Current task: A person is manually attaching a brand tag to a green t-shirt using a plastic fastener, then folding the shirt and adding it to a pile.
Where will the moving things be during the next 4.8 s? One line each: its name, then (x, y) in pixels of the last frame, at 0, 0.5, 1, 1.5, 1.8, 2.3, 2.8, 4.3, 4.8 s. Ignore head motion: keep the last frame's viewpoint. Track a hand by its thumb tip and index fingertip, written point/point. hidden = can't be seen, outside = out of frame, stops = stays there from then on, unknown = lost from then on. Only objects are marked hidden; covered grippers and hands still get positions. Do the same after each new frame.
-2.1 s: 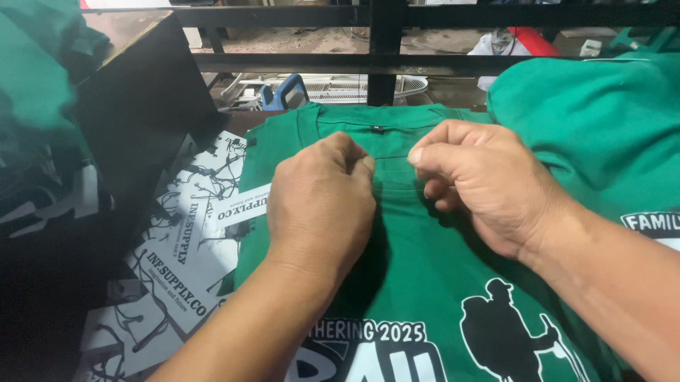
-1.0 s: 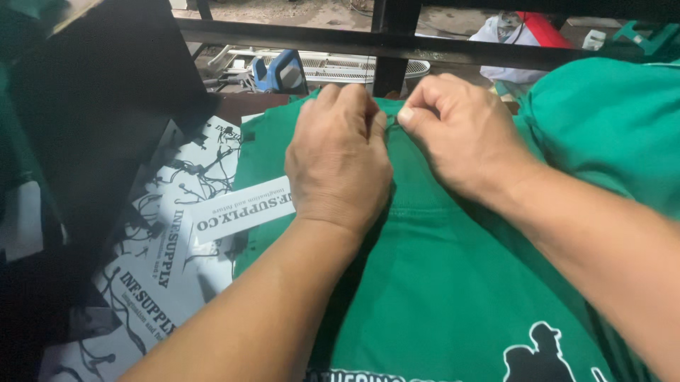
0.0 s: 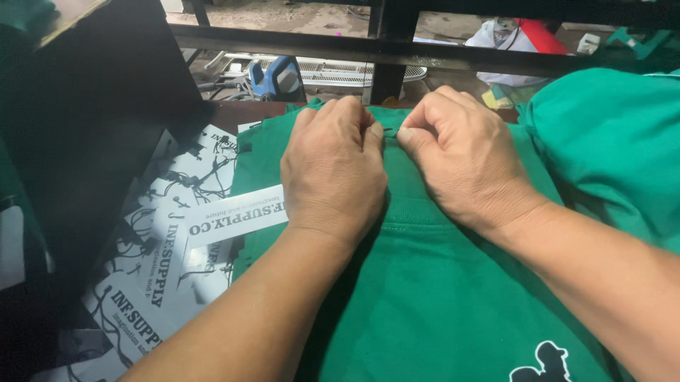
white INF.SUPPLY.CO brand tag: (238, 215) (237, 216) (237, 215) (238, 215) (241, 217) (241, 233) stops
thin black tag fastener cord: (389, 131) (390, 130) (387, 134) (388, 131) (392, 141) (393, 152) (396, 140) stops
left hand: (375, 125)/(363, 135) (375, 123)/(362, 133) (373, 123)/(361, 132) (374, 123)/(362, 133) (379, 131)/(367, 144) (381, 142)/(369, 152) (383, 138)/(372, 150) (382, 135)/(373, 144) (382, 134)/(373, 144)
right hand: (406, 133)/(413, 140) (410, 126)/(410, 125) (424, 149)/(417, 133) (418, 137)/(422, 141) (416, 167)/(417, 144) (422, 161)/(422, 155) (410, 134)/(413, 144) (425, 145)/(427, 151) (425, 145)/(427, 152)

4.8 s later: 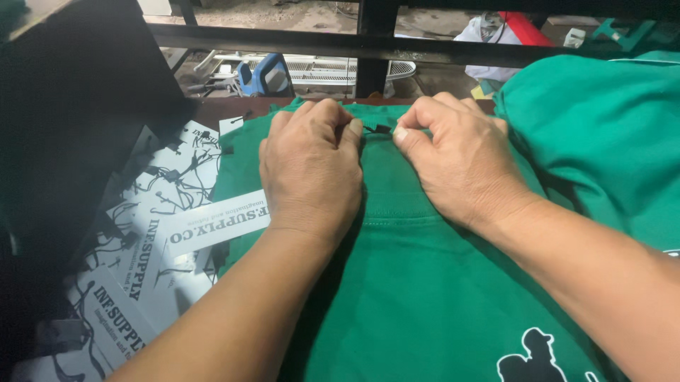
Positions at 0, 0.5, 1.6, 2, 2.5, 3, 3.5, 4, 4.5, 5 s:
thin black tag fastener cord: (371, 129) (387, 133) (387, 131) (384, 131) (362, 132) (387, 124) (390, 125) (395, 130) (388, 137) (367, 129)
left hand: (358, 122)/(350, 133) (382, 126)/(367, 134) (382, 132)/(374, 150) (378, 131)/(363, 146) (351, 122)/(345, 134) (369, 139)/(365, 136) (374, 140)/(369, 138) (381, 138)/(375, 139) (378, 130)/(366, 142) (350, 126)/(344, 139)
right hand: (401, 132)/(404, 139) (384, 138)/(393, 133) (391, 133)/(394, 132) (394, 132)/(393, 128) (410, 132)/(405, 134) (393, 135)/(390, 101) (396, 131)/(400, 102) (395, 135)/(395, 119) (394, 133)/(395, 129) (409, 135)/(408, 143)

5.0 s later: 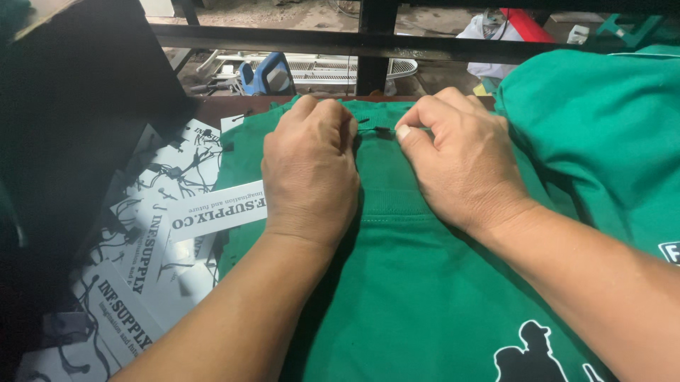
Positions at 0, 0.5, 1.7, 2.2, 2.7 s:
left hand: (347, 122)/(341, 135) (350, 125)/(345, 140) (345, 142)/(351, 144) (348, 131)/(352, 141) (356, 124)/(350, 139)

